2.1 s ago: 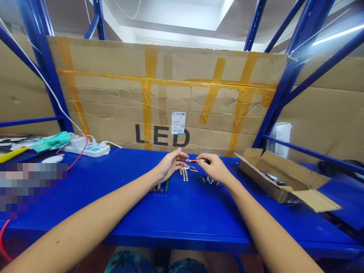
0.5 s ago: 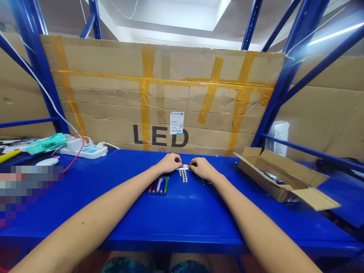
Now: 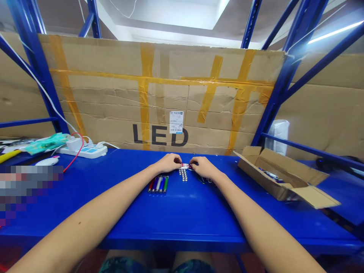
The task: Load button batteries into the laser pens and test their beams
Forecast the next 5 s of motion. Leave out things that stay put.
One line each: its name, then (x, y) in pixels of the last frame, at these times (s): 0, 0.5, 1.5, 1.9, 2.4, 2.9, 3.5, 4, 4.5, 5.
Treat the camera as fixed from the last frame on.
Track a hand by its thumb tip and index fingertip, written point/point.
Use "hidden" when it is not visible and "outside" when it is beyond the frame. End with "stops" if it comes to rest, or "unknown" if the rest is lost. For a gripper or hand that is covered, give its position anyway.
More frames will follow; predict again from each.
green laser pen: (166, 185) (166, 185) (183, 176) (190, 173) (197, 165) (197, 166) (195, 167) stops
left hand: (182, 166)/(183, 164) (171, 167)/(170, 168) (172, 179)/(169, 172) (178, 176)/(174, 173) (171, 171)/(173, 171) (171, 170)/(173, 170) (175, 166)/(177, 167) (180, 173)/(180, 174) (177, 175)/(179, 177) (173, 174)/(174, 176)
right hand: (193, 164)/(188, 166) (192, 163)/(187, 165) (171, 189)/(175, 187) (195, 179)/(194, 175) (201, 169)/(201, 167) (202, 170)/(201, 168) (201, 172)/(196, 167) (200, 173)/(195, 170) (200, 173)/(196, 172) (199, 166)/(198, 169)

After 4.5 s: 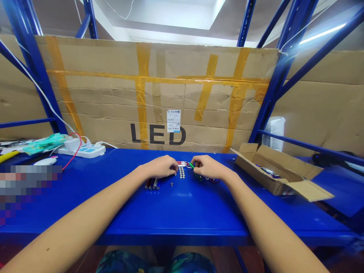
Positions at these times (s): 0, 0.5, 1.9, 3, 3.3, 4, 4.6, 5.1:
left hand: (174, 172)/(177, 174) (170, 171)/(172, 173) (185, 161)/(187, 162) (185, 161)/(186, 162) (176, 166)/(178, 167) (174, 169)/(173, 172) (185, 162)/(189, 164) (176, 174)/(176, 176)
right hand: (197, 170)/(193, 169) (196, 163)/(194, 166) (189, 165)/(188, 165) (186, 166)/(184, 168) (190, 165)/(187, 167) (191, 166)/(186, 168) (189, 167)/(186, 169) (189, 163)/(186, 160)

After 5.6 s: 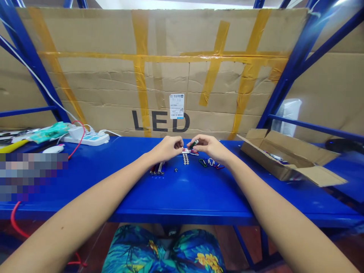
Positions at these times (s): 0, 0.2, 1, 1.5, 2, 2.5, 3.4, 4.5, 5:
green laser pen: (193, 145) (192, 149) (217, 143) (193, 147) (193, 146) (195, 145) (194, 149) (191, 148) (191, 146)
small metal end cap: (176, 170) (176, 170) (176, 170) (176, 170) (176, 170) (177, 169) (189, 147) stops
left hand: (182, 149)/(183, 149) (186, 144)/(186, 144) (185, 147)/(187, 148) (188, 145)/(191, 145) (184, 149)/(187, 149) (177, 171)/(180, 170) (186, 148)/(189, 147) (185, 147)/(187, 147) (187, 146)/(190, 146)
right hand: (193, 149)/(191, 145) (191, 152)/(190, 150) (214, 145)/(215, 144) (191, 151)/(188, 151) (194, 150)/(189, 149) (195, 150)/(192, 149) (194, 151)/(187, 153) (189, 149)/(190, 151) (187, 148)/(191, 148)

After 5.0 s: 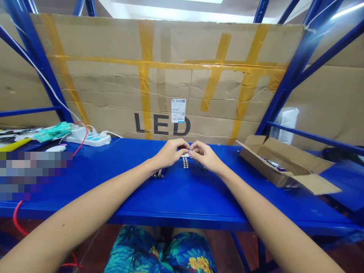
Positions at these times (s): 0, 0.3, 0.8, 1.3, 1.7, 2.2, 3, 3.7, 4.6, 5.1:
green laser pen: (191, 151) (193, 153) (193, 151) (195, 153) (197, 152) (201, 157) (194, 154) (195, 154) (198, 155) (200, 156)
left hand: (187, 150)/(190, 150) (188, 151)/(188, 151) (189, 150)/(191, 152) (192, 150)/(194, 154) (190, 149)/(192, 152) (195, 154)/(196, 157) (191, 153)/(193, 156) (189, 153)/(189, 155) (194, 156)/(196, 158) (194, 156)/(196, 157)
right hand: (188, 153)/(191, 153) (188, 155)/(194, 151) (190, 152)/(194, 152) (194, 151)/(198, 153) (190, 148)/(193, 150) (195, 150)/(198, 154) (192, 156)/(194, 153) (191, 154)/(191, 155) (196, 155)/(196, 160) (195, 159)/(199, 156)

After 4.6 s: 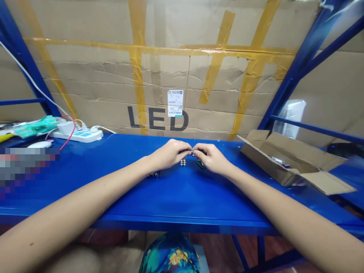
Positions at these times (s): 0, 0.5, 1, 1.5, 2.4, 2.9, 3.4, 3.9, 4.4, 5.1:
green laser pen: (195, 151) (198, 152) (195, 154) (196, 150) (191, 148) (174, 139) (181, 149) (184, 148) stops
green carabiner clip: (201, 165) (201, 165) (201, 165) (201, 165) (201, 165) (199, 165) (197, 152) (193, 150) (192, 148) (191, 147)
left hand: (191, 152)/(193, 154) (191, 152)/(194, 153) (192, 155)/(195, 155) (192, 151)/(194, 153) (188, 148)/(188, 147) (174, 127)/(175, 133) (190, 148)/(193, 143) (189, 149)/(190, 152) (191, 152)/(192, 142) (189, 150)/(191, 145)
right hand: (193, 151)/(193, 157) (192, 155)/(197, 152) (194, 158)/(198, 152) (194, 154)/(197, 149) (197, 145)/(200, 151) (201, 166)/(201, 168) (196, 150)/(199, 151) (192, 150)/(191, 153) (195, 148)/(186, 149) (194, 148)/(186, 147)

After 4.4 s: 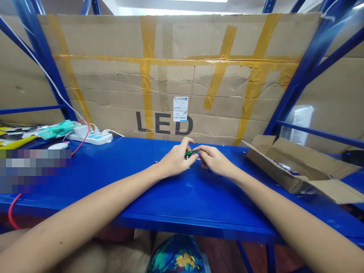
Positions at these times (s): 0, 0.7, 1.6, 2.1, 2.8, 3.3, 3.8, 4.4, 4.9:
green laser pen: (188, 154) (188, 154) (193, 150) (196, 152) (197, 151) (197, 149) stops
left hand: (195, 156)/(196, 146) (193, 154)/(195, 149) (193, 152)/(195, 152) (181, 130)/(189, 138) (172, 126)/(187, 136) (173, 126)/(187, 137) (181, 147)/(187, 138) (176, 128)/(188, 132) (172, 125)/(188, 132)
right hand: (199, 152)/(191, 153) (198, 152)/(191, 151) (198, 153)/(195, 151) (201, 150)/(199, 156) (202, 149)/(199, 156) (203, 148)/(198, 152) stops

